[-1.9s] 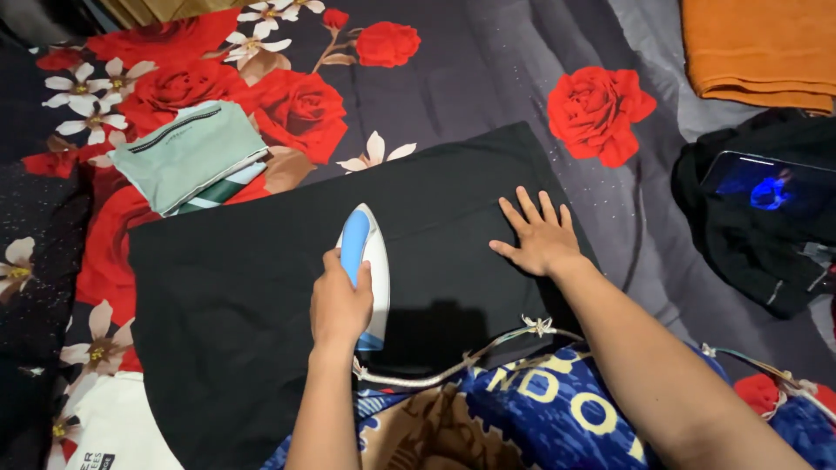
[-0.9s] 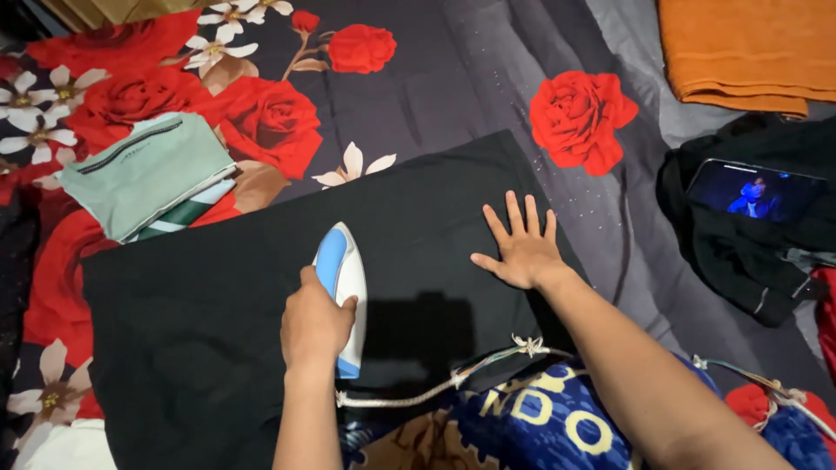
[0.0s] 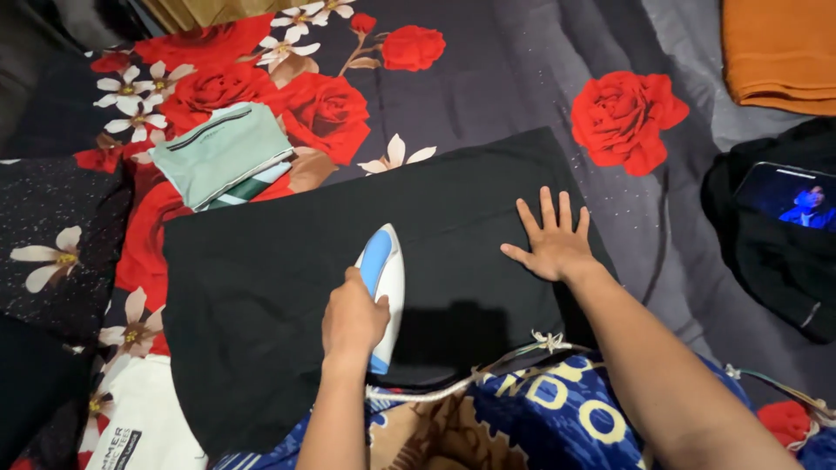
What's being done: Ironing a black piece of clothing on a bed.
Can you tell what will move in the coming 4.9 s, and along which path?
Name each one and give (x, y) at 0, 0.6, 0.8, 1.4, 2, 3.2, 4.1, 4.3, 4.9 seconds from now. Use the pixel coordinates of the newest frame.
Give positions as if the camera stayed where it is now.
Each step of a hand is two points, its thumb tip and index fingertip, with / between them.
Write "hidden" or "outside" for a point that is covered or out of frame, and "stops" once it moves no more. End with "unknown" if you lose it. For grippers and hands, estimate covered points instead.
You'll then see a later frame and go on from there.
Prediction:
blue and white clothes iron: (380, 296) (398, 281) (402, 281) (401, 302) (326, 286) (341, 303) (414, 277) (442, 250) (516, 237)
left hand: (384, 299)/(358, 283) (401, 271)/(380, 270) (408, 280)/(384, 270) (407, 298)/(385, 283) (321, 275)/(303, 277) (346, 296)/(328, 281) (431, 280)/(429, 260) (374, 252)/(366, 226) (375, 263)/(362, 235)
right hand: (503, 250)/(522, 200) (505, 249)/(524, 200) (507, 249)/(527, 200) (503, 247)/(524, 198) (505, 252)/(524, 202) (521, 278)/(536, 229) (427, 262)/(430, 271) (450, 220)/(446, 239) (492, 234)/(545, 226)

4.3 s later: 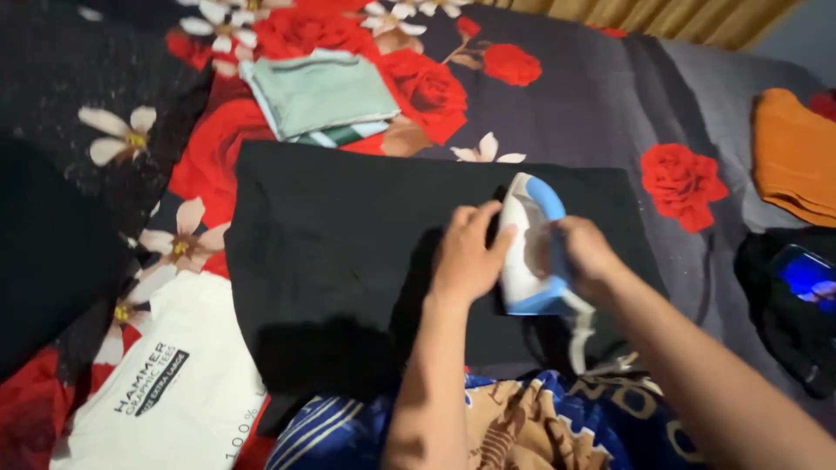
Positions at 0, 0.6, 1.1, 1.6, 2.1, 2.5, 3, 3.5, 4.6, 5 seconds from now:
blue and white clothes iron: (536, 248) (586, 254) (596, 260) (560, 236) (616, 254) (578, 239) (629, 239) (608, 235) (571, 198) (643, 211)
left hand: (514, 230)/(498, 205) (455, 245)/(444, 216) (452, 249)/(444, 220) (451, 245)/(443, 219) (449, 247)/(442, 219) (450, 246)/(442, 219) stops
right hand: (554, 223)/(541, 239) (569, 246)/(612, 252) (584, 251)/(619, 251) (548, 230)/(580, 224) (602, 243)/(639, 241) (564, 227)/(593, 223) (616, 226)/(644, 239) (595, 225)/(625, 220) (560, 187)/(594, 184) (633, 199)/(658, 208)

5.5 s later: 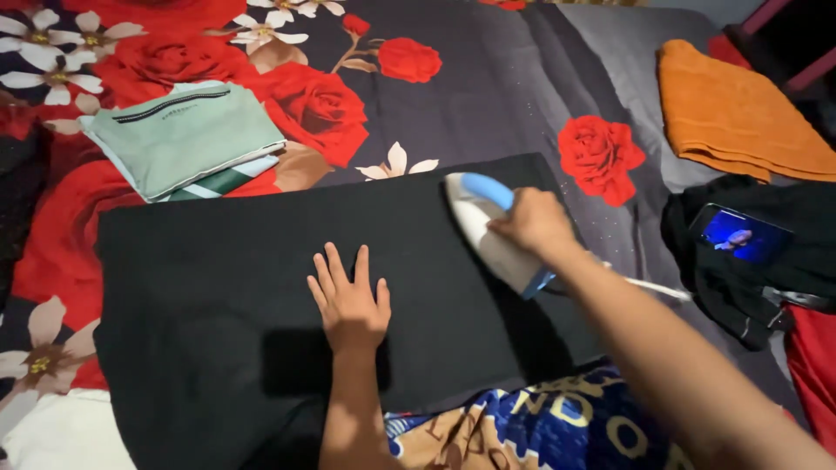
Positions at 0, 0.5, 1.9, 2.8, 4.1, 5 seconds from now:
blue and white clothes iron: (499, 232) (477, 259) (482, 276) (481, 275) (401, 298) (399, 291)
left hand: (383, 282)/(362, 247) (391, 291)/(369, 259) (399, 303)/(375, 265) (391, 297)/(369, 267) (419, 276)/(391, 262) (412, 273)/(393, 263)
right hand: (491, 227)/(515, 214) (466, 255)/(491, 239) (471, 272)/(492, 258) (478, 265)/(490, 256) (495, 278)/(503, 236) (485, 278)/(494, 238)

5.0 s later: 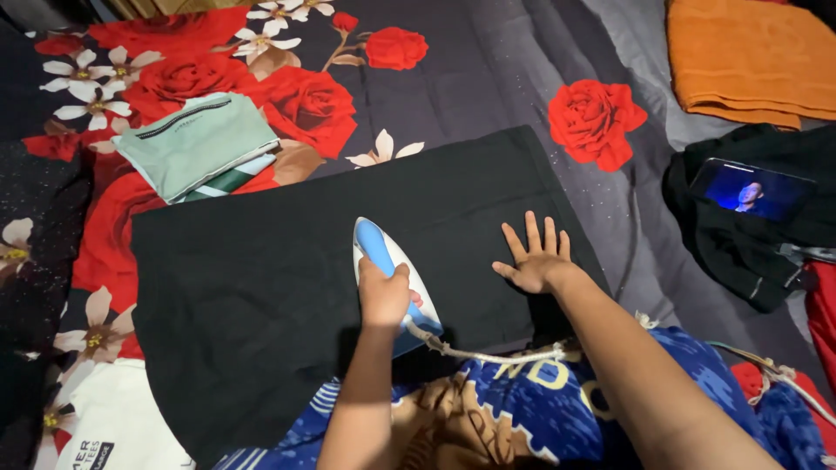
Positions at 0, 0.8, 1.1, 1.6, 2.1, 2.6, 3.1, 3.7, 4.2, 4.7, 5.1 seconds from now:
blue and white clothes iron: (393, 283) (393, 293) (392, 289) (398, 298) (396, 300) (393, 294) (391, 288) (390, 283) (385, 278) (384, 275) (381, 271)
left hand: (403, 266)/(388, 257) (403, 275)/(388, 265) (404, 271)/(388, 262) (408, 281)/(381, 266) (406, 281)/(389, 272) (402, 276)/(388, 266) (402, 269)/(384, 260) (401, 264)/(378, 253) (398, 259)/(380, 250) (394, 255)/(376, 246) (392, 251)/(375, 242)

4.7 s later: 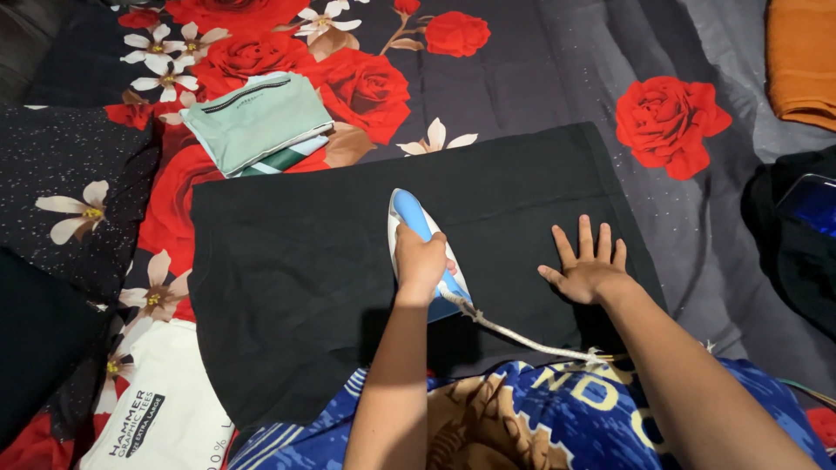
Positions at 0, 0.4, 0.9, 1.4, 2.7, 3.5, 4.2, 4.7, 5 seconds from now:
blue and white clothes iron: (426, 253) (424, 249) (423, 243) (421, 235) (412, 221) (418, 243) (431, 285) (431, 269) (433, 251)
left hand: (438, 234)/(421, 223) (437, 230)/(420, 219) (436, 223)/(417, 212) (433, 215)/(419, 206) (427, 199)/(417, 195) (429, 224)/(416, 214) (444, 269)/(433, 256) (447, 257)/(437, 244) (451, 239)/(443, 228)

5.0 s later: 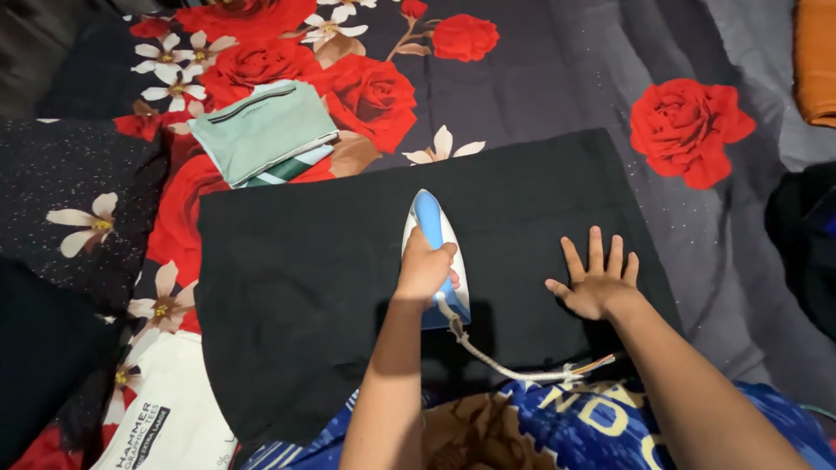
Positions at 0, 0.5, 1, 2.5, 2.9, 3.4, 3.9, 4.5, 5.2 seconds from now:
blue and white clothes iron: (434, 258) (432, 236) (429, 214) (420, 312) (312, 279) (305, 287) (308, 273) (293, 272) (291, 312)
left hand: (451, 247)/(444, 236) (449, 221)/(442, 216) (441, 195)/(436, 190) (418, 270)/(417, 275) (305, 244)/(296, 253) (293, 250)/(296, 258) (294, 242)/(294, 244) (282, 242)/(273, 243) (275, 278)/(268, 283)
right hand: (548, 284)/(567, 240) (550, 285)/(568, 242) (550, 287)/(569, 243) (539, 312)/(557, 258) (531, 303)/(545, 256) (509, 310)/(534, 254) (519, 322)/(549, 256) (531, 322)/(563, 259) (520, 328)/(544, 262)

